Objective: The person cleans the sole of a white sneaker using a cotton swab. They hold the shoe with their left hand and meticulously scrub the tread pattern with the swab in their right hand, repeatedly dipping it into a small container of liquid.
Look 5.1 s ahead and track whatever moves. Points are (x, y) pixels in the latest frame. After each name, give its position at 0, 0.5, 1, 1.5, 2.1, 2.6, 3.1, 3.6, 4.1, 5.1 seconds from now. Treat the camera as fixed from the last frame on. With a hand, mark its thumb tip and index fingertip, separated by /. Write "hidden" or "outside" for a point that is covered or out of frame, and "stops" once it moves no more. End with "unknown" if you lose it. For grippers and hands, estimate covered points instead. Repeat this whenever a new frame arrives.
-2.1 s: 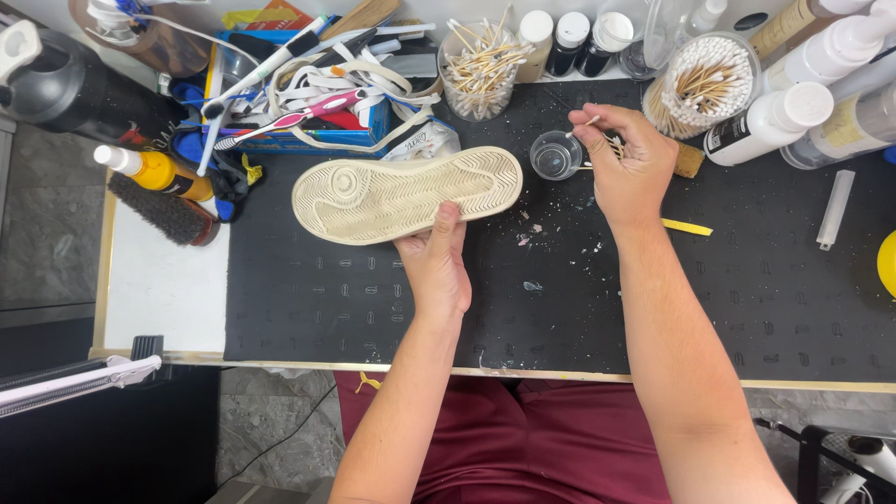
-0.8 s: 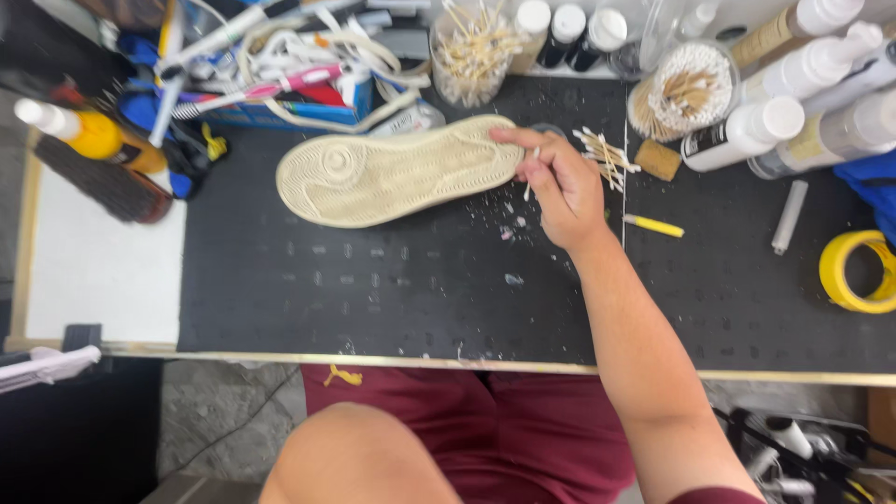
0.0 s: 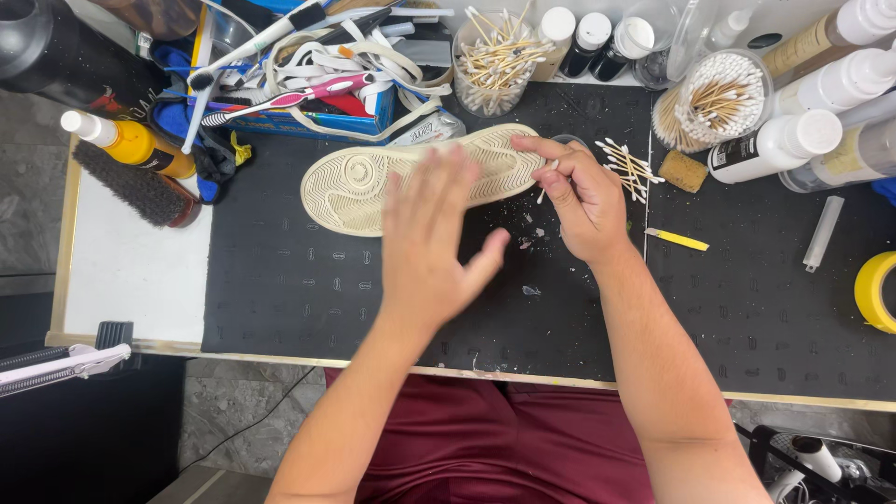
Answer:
wooden cotton swab: (546, 182) (593, 149) (580, 161) (579, 161) (573, 170) (573, 170) (573, 167) (569, 167) (568, 170) (592, 166)
left hand: (501, 235)/(470, 162) (497, 210)/(472, 127) (501, 210)/(474, 121) (500, 212)/(489, 121) stops
right hand: (542, 173)/(545, 180) (573, 149)/(577, 138) (560, 165)/(562, 151) (586, 164)/(593, 157) (552, 170)/(558, 162) (550, 167)/(558, 164) (552, 165)/(559, 165) (549, 162)/(557, 164) (551, 165)/(558, 166) (577, 162)/(580, 155)

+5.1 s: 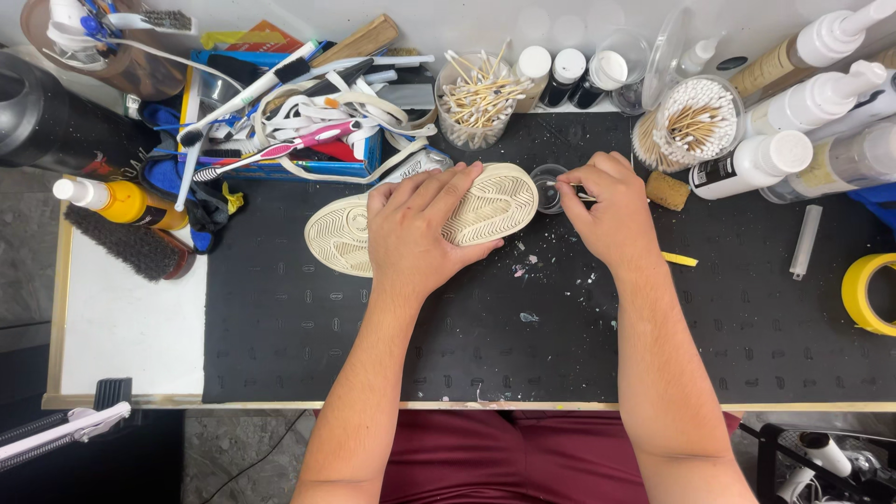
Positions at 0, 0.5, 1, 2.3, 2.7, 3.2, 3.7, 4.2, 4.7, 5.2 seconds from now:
wooden cotton swab: (577, 192) (575, 182) (557, 196) (557, 203) (569, 189) (588, 185) (550, 204) (557, 195) (550, 202) (547, 209)
right hand: (562, 189)/(564, 182) (561, 184)/(564, 181) (542, 195)/(545, 191) (536, 199)/(544, 195) (560, 190)/(564, 187) (568, 185)/(570, 182) (533, 198)/(539, 196) (535, 189)/(544, 190) (533, 193)/(541, 193) (528, 199)/(539, 200)

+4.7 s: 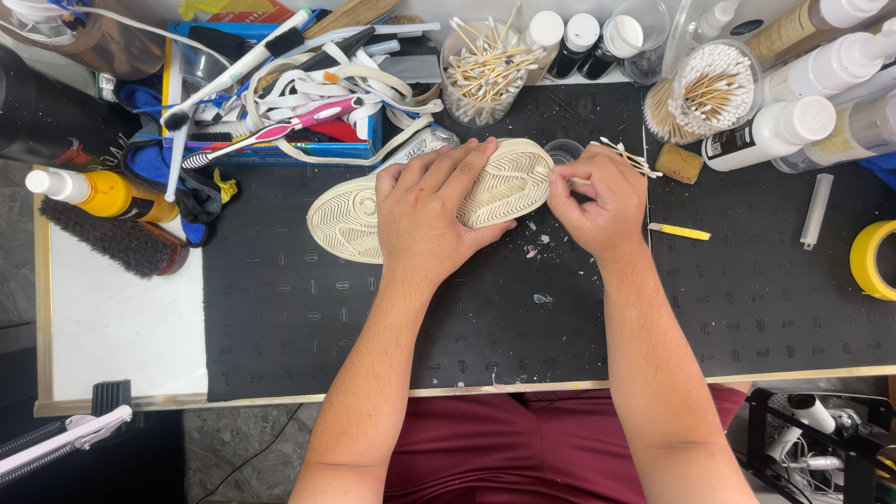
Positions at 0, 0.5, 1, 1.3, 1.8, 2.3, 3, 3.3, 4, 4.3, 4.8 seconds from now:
wooden cotton swab: (573, 178) (569, 186) (569, 183) (569, 186) (571, 176) (569, 178) (580, 169) (601, 163) (559, 180) (557, 183) (556, 188)
right hand: (554, 169)/(563, 169) (548, 175)/(561, 176) (547, 175)/(560, 177) (546, 178)/(559, 179) (550, 169)/(561, 169) (550, 170)/(561, 172) (569, 166)/(573, 166) (588, 158)/(592, 155) (542, 173)/(551, 171) stops

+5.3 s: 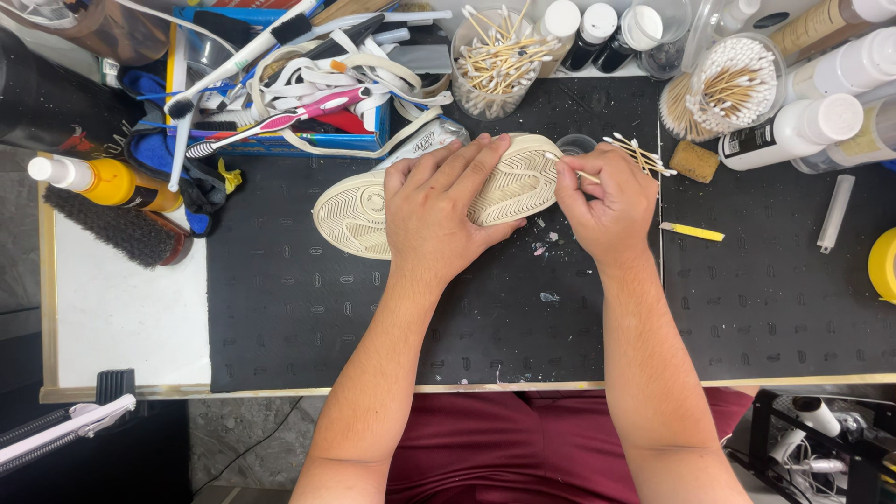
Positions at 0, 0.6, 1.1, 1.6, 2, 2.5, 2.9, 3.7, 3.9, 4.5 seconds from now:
wooden cotton swab: (578, 171) (577, 182) (578, 174) (577, 170) (574, 170) (574, 171) (565, 169) (577, 173) (624, 157) hidden
right hand: (559, 165)/(570, 168) (554, 173)/(568, 177) (560, 164)/(570, 166) (558, 161)/(568, 163) (555, 162)/(568, 165) (554, 163)/(565, 164) (551, 164)/(561, 162) (561, 170)/(571, 170) (609, 150)/(614, 153) (542, 82)/(552, 37)

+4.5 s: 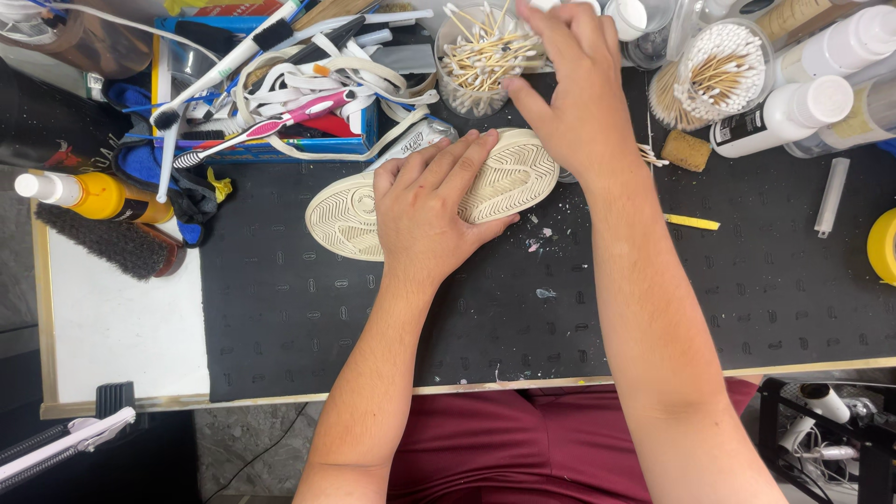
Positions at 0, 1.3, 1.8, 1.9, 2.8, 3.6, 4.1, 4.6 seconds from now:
wooden cotton swab: hidden (606, 148) (585, 146) (584, 148) (568, 160) (563, 160) (558, 173) (558, 160)
right hand: (521, 72)/(528, 25) (605, 148)/(618, 144) (572, 153)/(577, 145) (572, 155)/(576, 146) (553, 164)/(570, 156) (543, 157)/(550, 151) (541, 171)/(546, 166) (545, 160)/(551, 156)

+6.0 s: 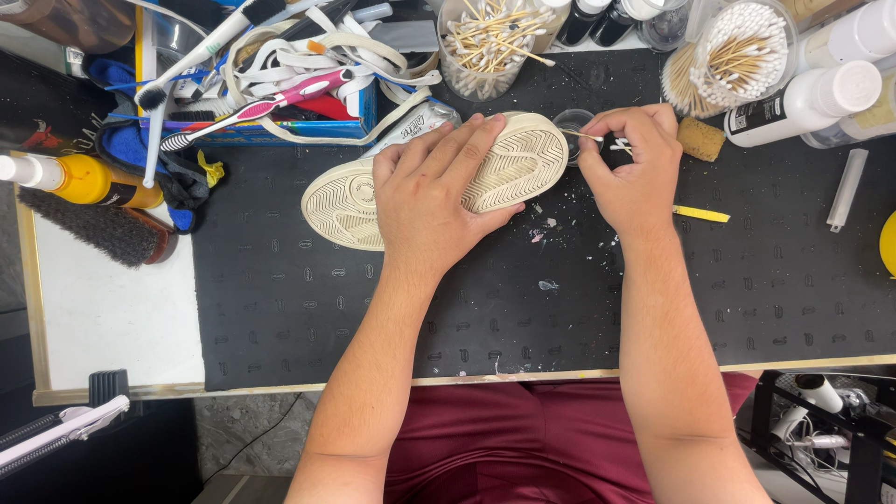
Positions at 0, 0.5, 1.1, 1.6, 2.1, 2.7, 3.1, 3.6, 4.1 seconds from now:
wooden cotton swab: (591, 137) (599, 158) (572, 154) (567, 163) (572, 146) (618, 132) (589, 138) (580, 160) (576, 156)
right hand: (585, 141)/(594, 138) (612, 160)/(635, 157) (560, 152)/(562, 144) (555, 160)/(558, 156) (560, 141)/(568, 143) (615, 136)/(614, 134) (582, 137)/(582, 142) (564, 155)/(571, 150) (557, 147)/(565, 145)

